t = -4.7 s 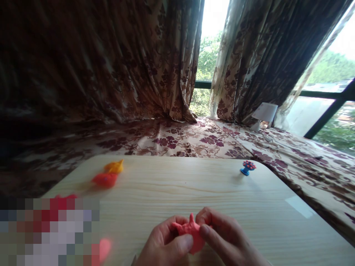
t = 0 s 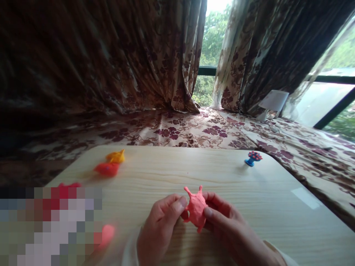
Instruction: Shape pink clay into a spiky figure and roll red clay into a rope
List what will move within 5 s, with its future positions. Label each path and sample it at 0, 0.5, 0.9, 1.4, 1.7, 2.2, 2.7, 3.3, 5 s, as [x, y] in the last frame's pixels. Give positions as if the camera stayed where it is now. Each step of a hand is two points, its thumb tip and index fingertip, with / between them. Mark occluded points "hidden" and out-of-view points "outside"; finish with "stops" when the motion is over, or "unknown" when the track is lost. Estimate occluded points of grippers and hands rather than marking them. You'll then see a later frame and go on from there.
left hand: [186, 198]/[190, 217] [186, 199]/[188, 214] [186, 198]/[191, 207] [189, 196]/[192, 218] [186, 198]/[192, 219] [192, 206]/[197, 220] [188, 196]/[187, 211] [184, 193]/[183, 206] [192, 200]/[193, 201]
right hand: [204, 208]/[198, 200] [204, 207]/[198, 203] [202, 209]/[197, 204] [204, 210]/[197, 204] [204, 213]/[197, 207] [205, 213]/[198, 208] [205, 210]/[198, 204] [203, 214]/[197, 208] unknown

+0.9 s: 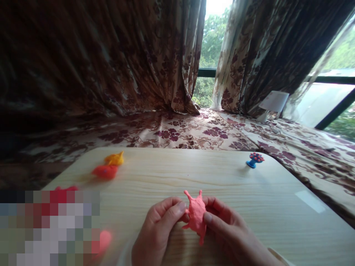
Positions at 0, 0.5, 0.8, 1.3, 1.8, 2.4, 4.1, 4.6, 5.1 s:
left hand: [186, 202]/[191, 212] [189, 201]/[192, 224] [186, 203]/[192, 225] [192, 211]/[197, 226] [188, 201]/[187, 216] [183, 197]/[183, 211] [192, 205]/[193, 205] [192, 204]/[192, 205] [179, 193]/[181, 207]

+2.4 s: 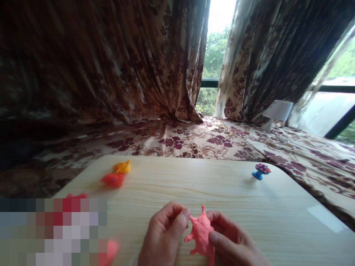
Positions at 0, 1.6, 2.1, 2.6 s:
left hand: [190, 209]/[189, 223] [198, 217]/[199, 218] [198, 216]/[199, 217] [186, 204]/[187, 219]

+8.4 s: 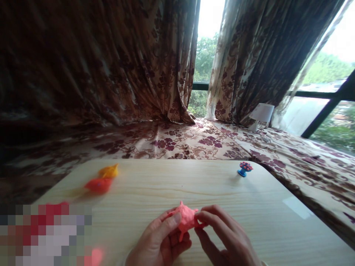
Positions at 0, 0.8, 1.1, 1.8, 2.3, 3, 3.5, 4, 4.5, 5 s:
pink spiky clay figure: [186, 219] [184, 219] [182, 216] [184, 220] [181, 217] [190, 225] [191, 236] [194, 238] [188, 237] [189, 228]
left hand: [183, 214]/[183, 209] [186, 217]/[183, 205] [184, 217]/[184, 203] [187, 226]/[187, 209] [185, 220]/[185, 204] [183, 215]/[191, 217] [188, 221]/[191, 233] [190, 225]/[193, 233] [185, 218]/[193, 229] unknown
right hand: [202, 227]/[195, 222] [201, 226]/[198, 229] [201, 225]/[197, 220] [200, 224]/[198, 229] [202, 219]/[201, 228] [199, 221]/[195, 230] [196, 223]/[192, 242] [200, 225]/[194, 243] [192, 238]/[187, 246] [197, 230]/[190, 243]

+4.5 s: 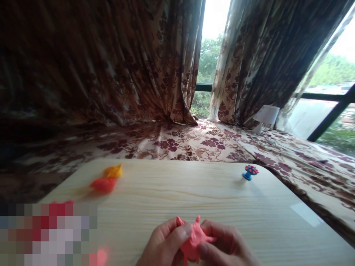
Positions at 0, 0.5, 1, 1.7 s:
pink spiky clay figure: [194, 241] [196, 232] [198, 231] [202, 226]
right hand: [199, 242]/[193, 250] [204, 234]/[196, 247] [209, 226]/[202, 241] [212, 219]/[212, 235]

